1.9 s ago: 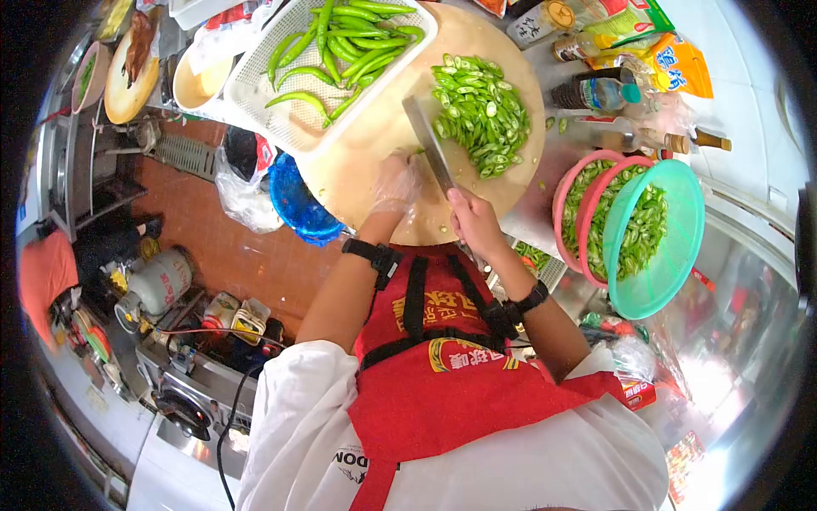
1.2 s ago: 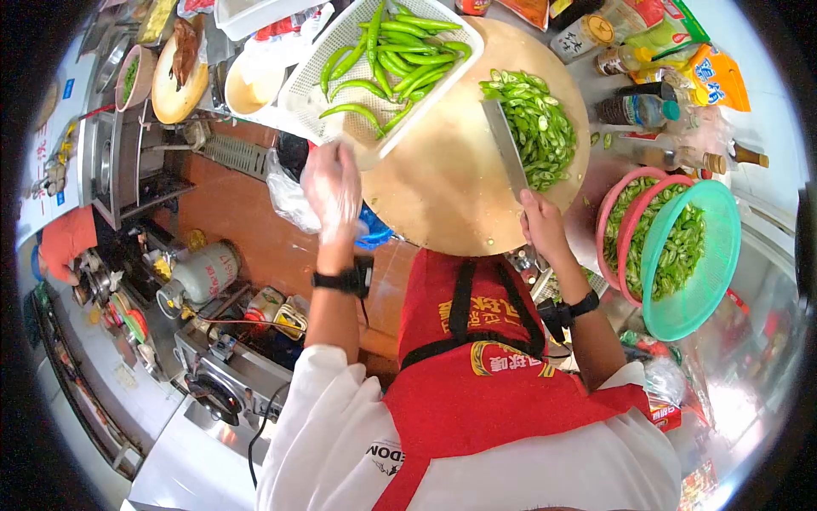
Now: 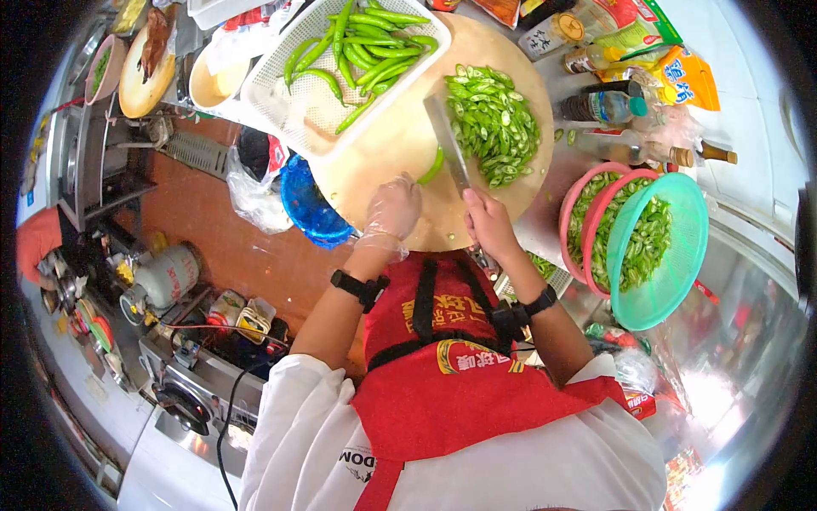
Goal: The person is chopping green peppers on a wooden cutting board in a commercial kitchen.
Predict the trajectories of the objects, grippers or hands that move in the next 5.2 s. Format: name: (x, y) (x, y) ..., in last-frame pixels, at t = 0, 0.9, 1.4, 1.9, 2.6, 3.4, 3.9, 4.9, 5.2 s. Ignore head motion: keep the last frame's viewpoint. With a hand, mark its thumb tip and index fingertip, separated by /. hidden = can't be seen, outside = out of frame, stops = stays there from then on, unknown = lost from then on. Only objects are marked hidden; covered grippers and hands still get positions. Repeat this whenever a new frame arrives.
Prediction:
steel cleaver: (447, 143) (450, 146) (446, 147) (437, 154) (474, 144) (463, 143) (448, 142) stops
left hand: (417, 187)/(409, 190) (426, 175)/(419, 183) (429, 166)/(425, 169) (425, 166)/(418, 175) (376, 56)/(367, 41) (420, 207)/(417, 215) (420, 207)/(415, 218) (431, 195)/(424, 194) (429, 177)/(425, 184)
right hand: (468, 194)/(460, 197) (466, 200)/(457, 198) (465, 201)/(456, 199) (461, 203)/(452, 203) (489, 191)/(480, 192) (478, 192)/(471, 192) (466, 195)/(460, 191) (464, 196)/(453, 201) (463, 192)/(454, 199)

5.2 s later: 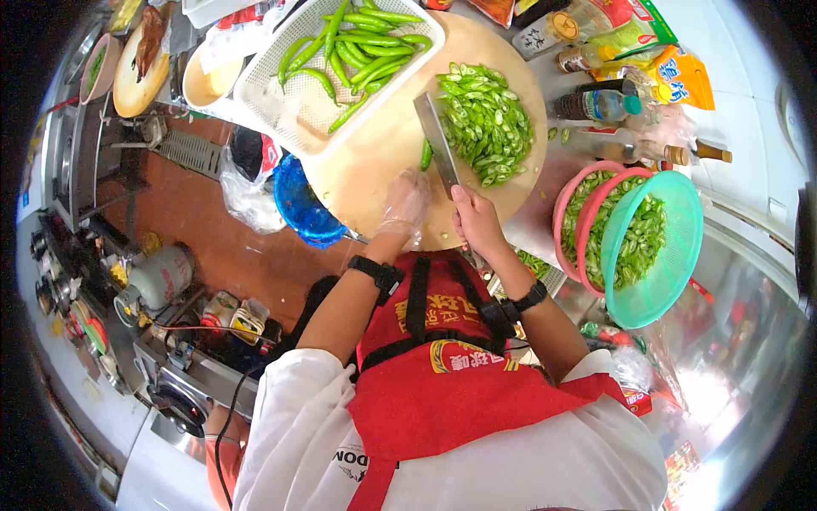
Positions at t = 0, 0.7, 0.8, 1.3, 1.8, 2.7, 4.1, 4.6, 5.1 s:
steel cleaver: (437, 141) (430, 146) (433, 144) (433, 151) (462, 145) (452, 145) (437, 148) (435, 147) (429, 153)
left hand: (422, 175)/(418, 183) (421, 165)/(418, 173) (418, 165)/(416, 173) (392, 170)/(385, 175) (377, 49)/(381, 34) (416, 199)/(418, 205) (419, 184)/(415, 189) (421, 174)/(415, 177) (416, 172)/(412, 174)
right hand: (456, 190)/(447, 198) (451, 195)/(442, 197) (449, 197)/(441, 195) (459, 195)/(450, 199) (478, 195)/(472, 195) (468, 196)/(463, 195) (453, 200)/(446, 198) (452, 201)/(443, 201) (448, 204)/(441, 200)

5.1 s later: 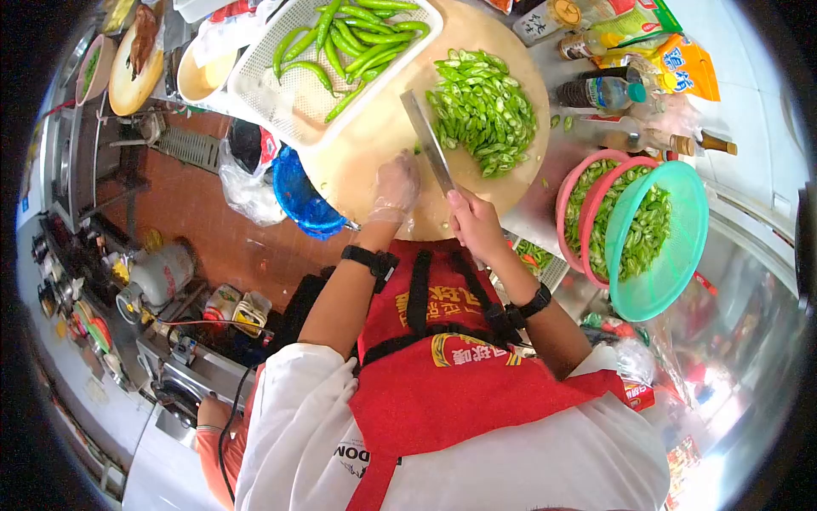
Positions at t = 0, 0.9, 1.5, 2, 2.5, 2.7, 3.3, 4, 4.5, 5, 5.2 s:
steel cleaver: (428, 141) (459, 131) (454, 130) (436, 130) (434, 134) (434, 133) (424, 141) (418, 145) (413, 146) (452, 131) (452, 131)
green pepper: (325, 23) (325, 23) (421, 144) (422, 156) (420, 152) (418, 150) (414, 150) (411, 150) hidden hidden hidden
green pepper: (333, 57) (333, 57) (333, 57) (333, 57) (333, 57) (333, 57) (333, 57) (333, 57) (333, 57) (333, 57) (329, 40)
left hand: (416, 160)/(411, 163) (301, 62)/(298, 56) (402, 174)/(406, 189) (410, 197)/(406, 206) (414, 188)/(410, 197) (413, 183)/(408, 189) (411, 174)/(407, 175) (409, 163)/(405, 166) (404, 158)/(398, 164) (302, 96)/(285, 87) (343, 51)/(324, 46)
right hand: (448, 193)/(441, 189) (480, 177)/(470, 190) (467, 183)/(461, 184) (454, 184)/(450, 181) (451, 190)/(447, 185) (450, 190)/(446, 183) (445, 194)/(439, 188) (441, 194)/(434, 193) (440, 196)/(434, 201) (470, 177)/(462, 184) (471, 179)/(463, 187)

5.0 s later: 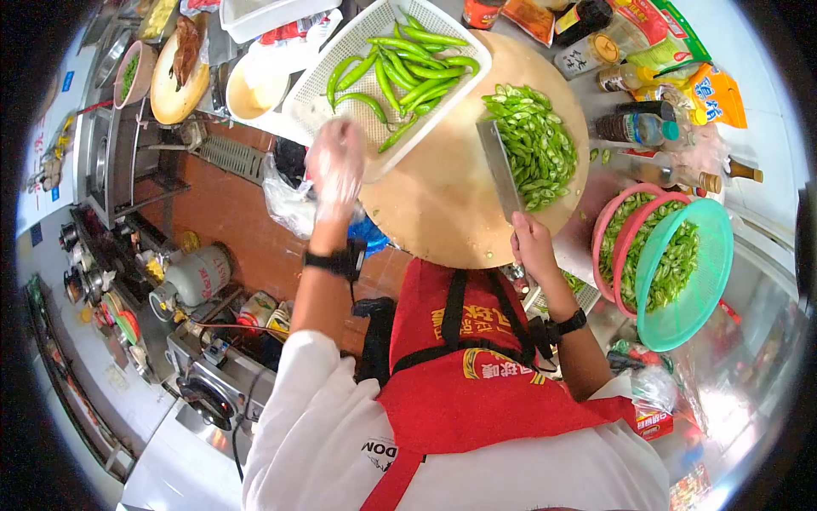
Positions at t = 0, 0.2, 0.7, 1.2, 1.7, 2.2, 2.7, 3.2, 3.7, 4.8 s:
steel cleaver: (499, 167) (499, 167) (502, 167) (489, 170) (482, 162) (481, 167) (480, 172) (477, 175) (472, 178) (467, 186)
green pepper: (386, 84) (382, 72) (399, 143) (457, 190) (462, 186) (463, 184) (462, 183) (460, 181) (457, 179) (445, 192)
left hand: (360, 129)/(342, 119) (396, 84)/(376, 77) (408, 144)/(405, 132) (444, 223)/(441, 223) (453, 220)/(450, 223) (456, 216)/(452, 221) (455, 210)/(451, 217) (456, 204)/(451, 210) (455, 198)/(450, 201) (435, 201)/(430, 202)
right hand: (516, 213)/(507, 217) (516, 214)/(507, 220) (517, 214)/(510, 228) (506, 220)/(500, 220) (498, 216)/(493, 209) (497, 220)/(490, 215) (496, 225)/(490, 218) (495, 227)/(487, 222) (492, 230)/(484, 233) (494, 227)/(489, 240)

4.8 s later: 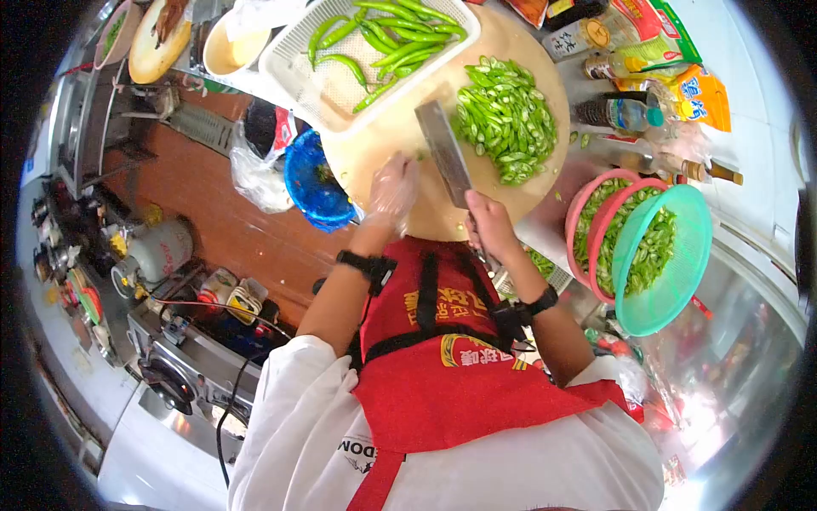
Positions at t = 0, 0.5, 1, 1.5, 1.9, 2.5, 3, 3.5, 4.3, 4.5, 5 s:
steel cleaver: (443, 151) (477, 140) (479, 141) (466, 136) (461, 137) (457, 141) (456, 143) (455, 143) (449, 143) (447, 145) (444, 147)
green pepper: (377, 40) (377, 40) (360, 44) (448, 173) (442, 161) (440, 160) (438, 157) (436, 152) (433, 146) (432, 149) (429, 153)
left hand: (408, 164)/(402, 166) (359, 39)/(349, 33) (318, 48)/(327, 68) (427, 204)/(416, 209) (429, 193)/(418, 200) (432, 187)/(422, 196) (432, 182)/(422, 191) (431, 175)/(423, 182) (431, 165)/(426, 166) (429, 166)/(424, 168) (424, 161)/(418, 164)
right hand: (469, 194)/(462, 209) (495, 187)/(485, 198) (494, 189)/(486, 200) (482, 190)/(477, 187) (476, 195)/(470, 190) (475, 193)/(466, 197) (472, 196)/(463, 192) (470, 197)/(460, 198) (467, 199)/(457, 201) stops

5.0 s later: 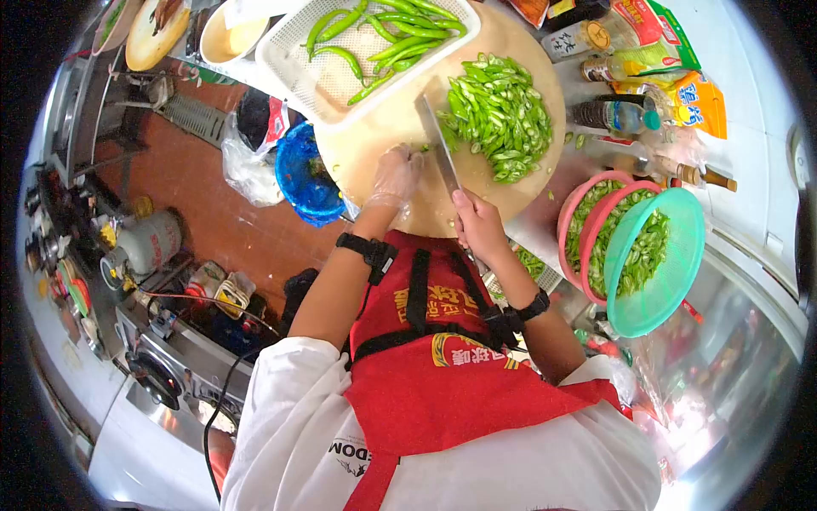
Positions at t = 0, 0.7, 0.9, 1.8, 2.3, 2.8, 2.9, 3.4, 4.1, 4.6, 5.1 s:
steel cleaver: (438, 142) (472, 137) (474, 135) (473, 134) (473, 133) (468, 132) (463, 130) (446, 129) (443, 137) stops
green pepper: hidden hidden hidden hidden hidden (435, 138) (435, 156) (434, 160) (432, 158) (429, 148) (428, 149)
left hand: (418, 156)/(411, 159) (371, 43)/(376, 26) (418, 15)/(421, 4) (398, 19)/(373, 24) (387, 18)/(372, 20) (431, 164)/(423, 148) (433, 182)/(428, 171) (430, 196)/(427, 214) (426, 188)/(427, 202) (422, 176)/(424, 189) (424, 169)/(423, 179)
right hand: (456, 195)/(446, 198) (490, 186)/(481, 200) (491, 186)/(482, 187) (487, 185)/(480, 199) (489, 184)/(481, 199) (483, 184)/(474, 192) (479, 184)/(469, 187) (463, 181)/(458, 177) (461, 188)/(453, 184) stops

